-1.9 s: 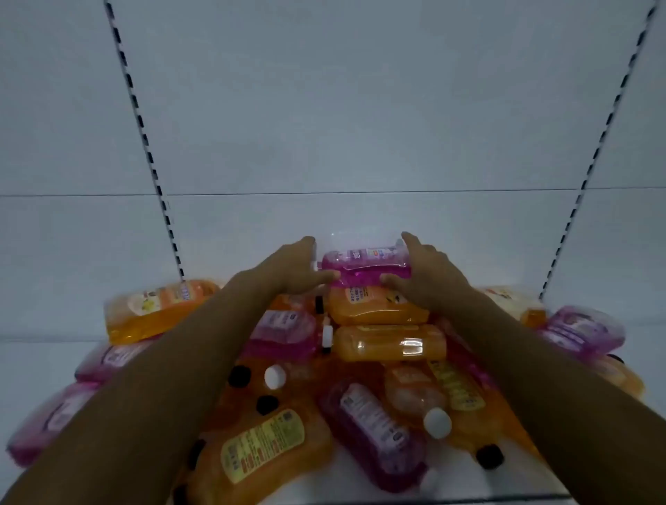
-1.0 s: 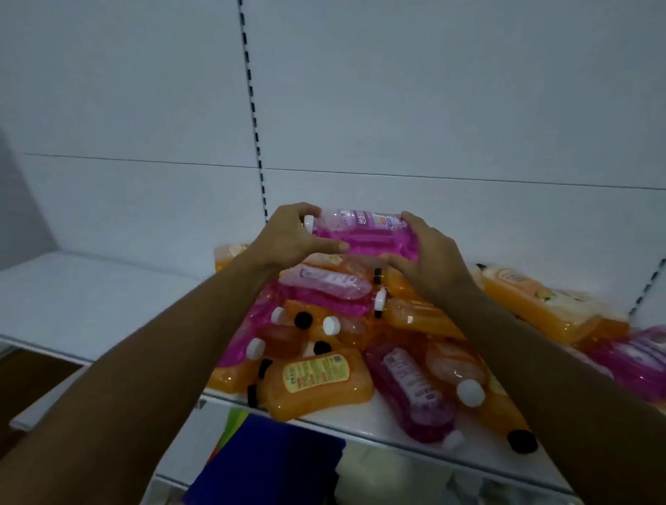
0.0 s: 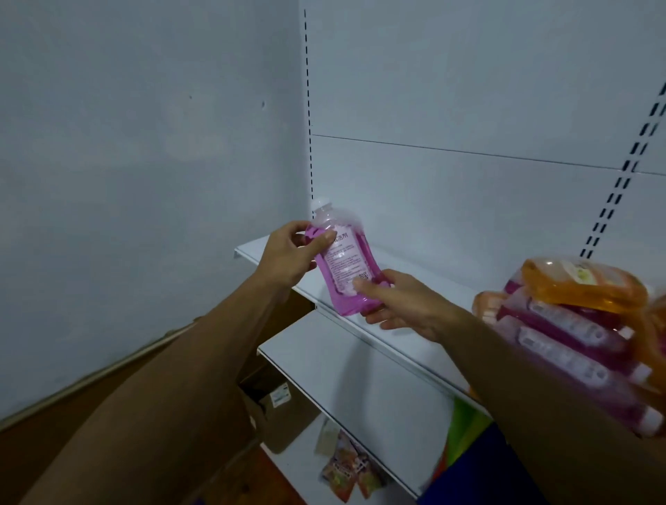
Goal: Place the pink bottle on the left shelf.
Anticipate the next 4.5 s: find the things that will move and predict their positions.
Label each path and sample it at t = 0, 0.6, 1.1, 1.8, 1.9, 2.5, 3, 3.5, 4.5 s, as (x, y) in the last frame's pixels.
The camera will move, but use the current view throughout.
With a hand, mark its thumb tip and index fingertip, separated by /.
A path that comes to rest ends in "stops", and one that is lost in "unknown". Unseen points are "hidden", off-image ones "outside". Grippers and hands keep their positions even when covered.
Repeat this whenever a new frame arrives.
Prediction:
pink bottle with white cap: (344, 263) (331, 227) (317, 214) (321, 209) stops
pink bottle with white cap: (570, 370) (570, 370) (570, 370) (570, 370) (570, 370) (570, 370) (570, 370) (563, 371) (407, 287)
left hand: (333, 233)/(321, 230) (329, 211)/(317, 200) (316, 203)/(307, 191) (320, 197)/(307, 177) (334, 197)/(324, 182) (502, 234)/(499, 213) (588, 297)/(588, 268) (554, 395)/(557, 333) (394, 310)/(388, 293)
right hand: (356, 279)/(361, 283) (328, 249)/(341, 239) (314, 234)/(325, 228) (347, 234)/(361, 226) (360, 237)/(376, 228) (503, 264)/(533, 243) (584, 331)/(622, 303) (567, 401)/(614, 375) (415, 282)/(445, 242)

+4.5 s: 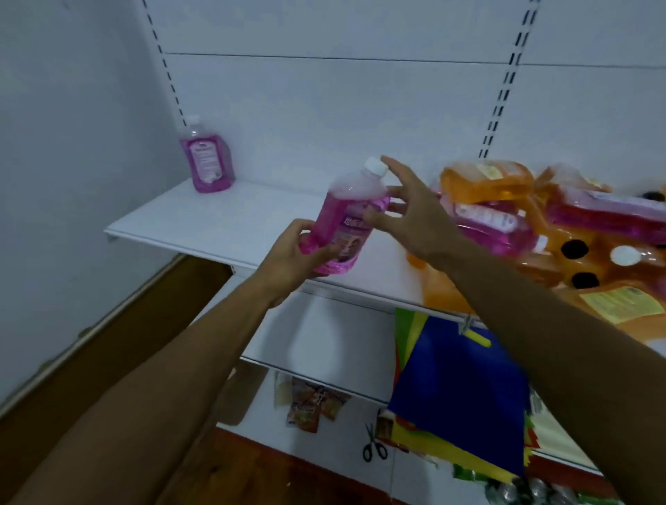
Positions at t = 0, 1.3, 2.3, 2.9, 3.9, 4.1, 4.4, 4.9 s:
pink bottle with white cap: (347, 222) (192, 168) (202, 171) stops
pink bottle with white cap: (609, 216) (609, 216) (609, 216) (597, 217) (495, 187) (398, 185) (289, 206) (199, 205)
left hand: (340, 250)/(326, 234) (208, 198)/(188, 190) (446, 238)/(434, 216) (571, 228)/(566, 174) (517, 186)/(499, 181) (401, 187)/(394, 193) (280, 222)/(270, 210) (168, 208)/(160, 198)
right hand: (359, 212)/(377, 163) (205, 167)/(219, 146) (465, 202)/(485, 171) (629, 229)/outside (571, 157)/(608, 123) (452, 164)/(485, 118) (295, 187)/(314, 137) (155, 177)/(165, 138)

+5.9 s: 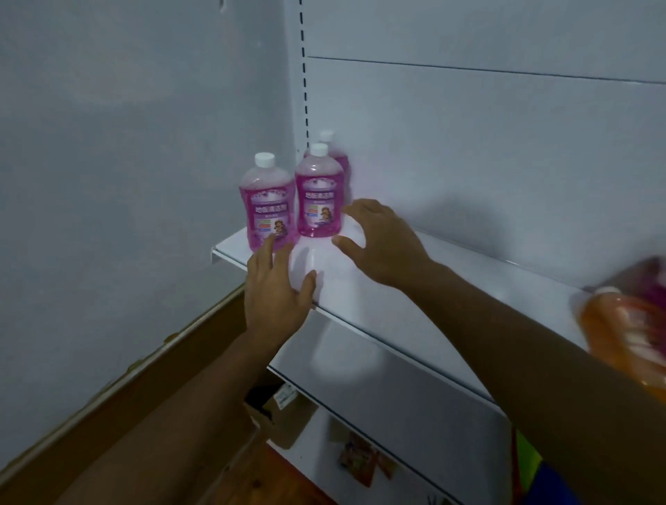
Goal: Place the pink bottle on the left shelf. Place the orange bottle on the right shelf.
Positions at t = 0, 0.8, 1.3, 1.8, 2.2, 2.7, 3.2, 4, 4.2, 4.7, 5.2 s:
left hand: (317, 267)/(290, 239) outside outside outside outside unknown
right hand: (332, 236)/(343, 207) outside outside outside outside unknown

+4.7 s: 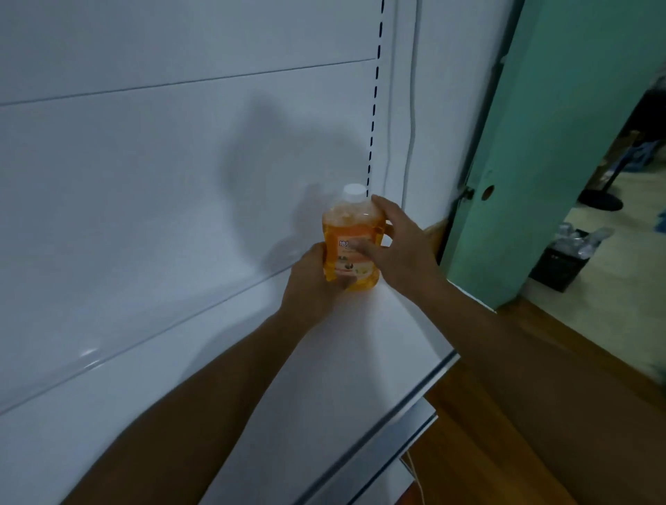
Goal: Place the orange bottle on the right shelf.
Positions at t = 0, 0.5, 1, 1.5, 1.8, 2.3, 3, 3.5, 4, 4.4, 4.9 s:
orange bottle with white cap: (353, 242) (347, 246) (266, 330) stops
left hand: (359, 274)/(342, 249) (327, 294)/(298, 262) (132, 470)/(113, 402) outside unknown
right hand: (348, 239)/(372, 197) (341, 248)/(381, 183) (44, 397)/(99, 305) outside outside outside unknown

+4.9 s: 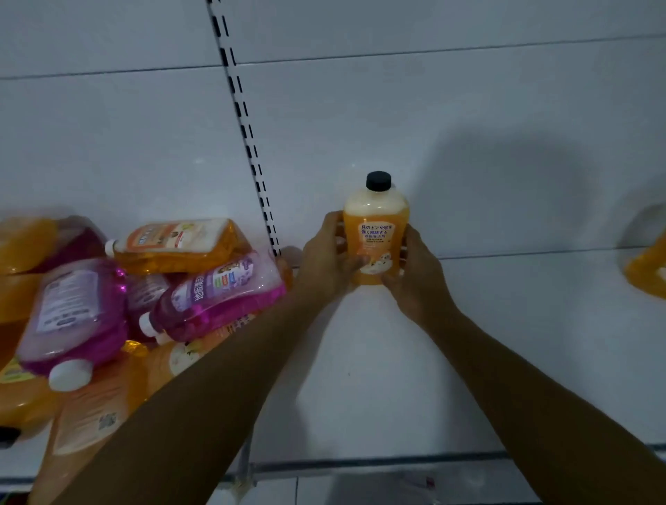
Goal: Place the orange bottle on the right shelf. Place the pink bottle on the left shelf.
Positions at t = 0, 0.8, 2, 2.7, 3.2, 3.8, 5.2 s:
pink bottle with white cap: (213, 296) (213, 296) (207, 301) (124, 295) outside outside outside
left hand: (369, 257)/(353, 221) (330, 315)/(329, 303) (210, 336)/(181, 281) (140, 328)/(43, 226) outside outside outside
right hand: (369, 264)/(384, 228) (326, 266)/(338, 244) (238, 307)/(253, 256) (185, 299)/(218, 241) outside outside outside

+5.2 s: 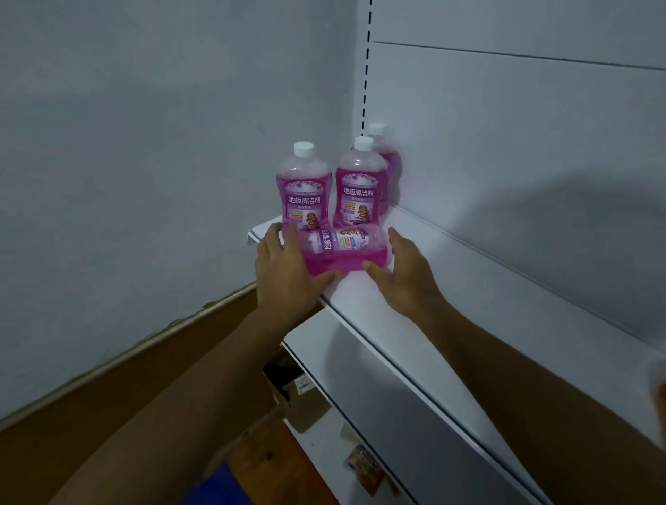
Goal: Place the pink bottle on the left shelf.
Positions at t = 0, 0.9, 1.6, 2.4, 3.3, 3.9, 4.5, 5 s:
pink bottle with white cap: (335, 249) (346, 257) stops
pink bottle with white cap: outside outside outside (337, 229) (338, 225) (326, 212) stops
left hand: (346, 265)/(300, 220) outside outside (336, 249)/(310, 198) (332, 251)/(298, 193) (401, 271)/(380, 214) outside outside
right hand: (364, 262)/(381, 234) outside outside (351, 255)/(356, 203) (353, 245)/(368, 191) (435, 260)/(459, 205) outside outside

